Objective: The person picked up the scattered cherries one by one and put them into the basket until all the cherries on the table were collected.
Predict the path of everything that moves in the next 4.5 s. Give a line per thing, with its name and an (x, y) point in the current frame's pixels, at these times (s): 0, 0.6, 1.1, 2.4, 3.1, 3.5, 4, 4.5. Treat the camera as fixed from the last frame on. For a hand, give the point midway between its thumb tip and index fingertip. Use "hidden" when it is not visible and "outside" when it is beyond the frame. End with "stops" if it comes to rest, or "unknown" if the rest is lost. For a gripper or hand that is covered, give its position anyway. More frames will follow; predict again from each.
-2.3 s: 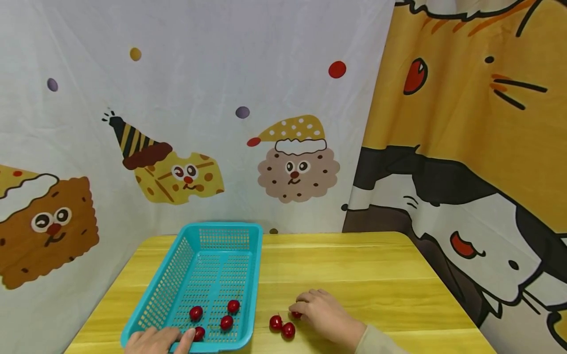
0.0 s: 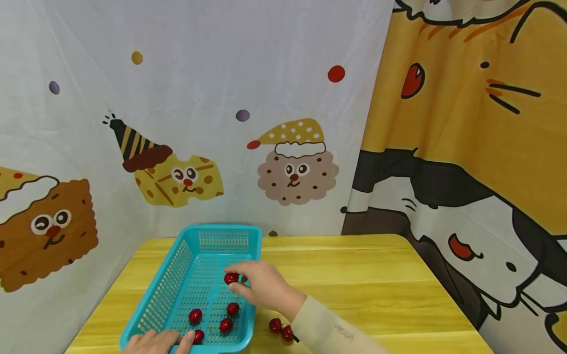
dark red cherry: (231, 279) (222, 293) (220, 299) (220, 306) (208, 333) stops
right hand: (227, 280) (218, 296) (216, 301) (216, 306) (214, 305) (221, 297) (269, 290) (281, 310)

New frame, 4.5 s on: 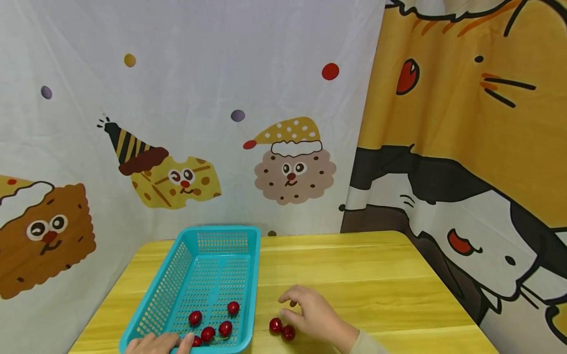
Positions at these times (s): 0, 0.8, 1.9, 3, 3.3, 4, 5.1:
dark red cherry: (288, 332) (287, 331) (297, 316) (208, 300) (212, 305) (215, 317) (211, 315)
right hand: (280, 310) (284, 333) (295, 320) (204, 306) (209, 308) (210, 311) (204, 302)

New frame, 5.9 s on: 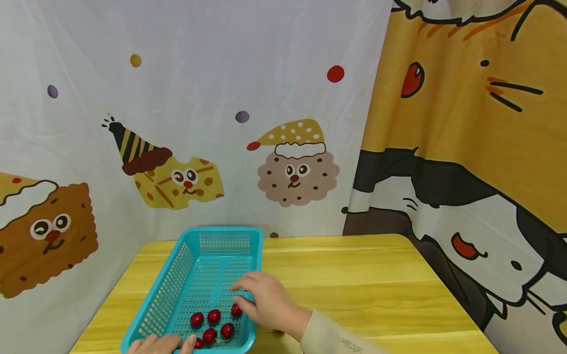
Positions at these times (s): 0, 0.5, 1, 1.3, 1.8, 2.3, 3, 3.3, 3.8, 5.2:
dark red cherry: (278, 331) (278, 331) (278, 331) (279, 330) (279, 328) (280, 326) (282, 325) (283, 320) (269, 290) (217, 290)
right hand: (232, 297) (264, 315) (265, 333) (263, 340) (263, 343) (273, 334) (278, 332) (278, 326) (264, 294) (211, 294)

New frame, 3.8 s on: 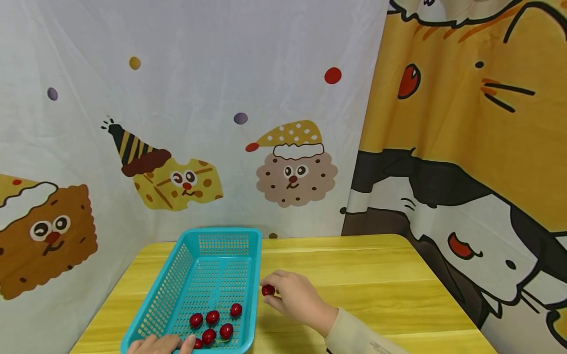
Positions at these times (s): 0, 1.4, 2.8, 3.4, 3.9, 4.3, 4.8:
dark red cherry: (268, 290) (217, 290) (218, 294) (218, 296) (219, 299) stops
right hand: (262, 294) (210, 294) (214, 297) (214, 298) (215, 301) (217, 303) (217, 305)

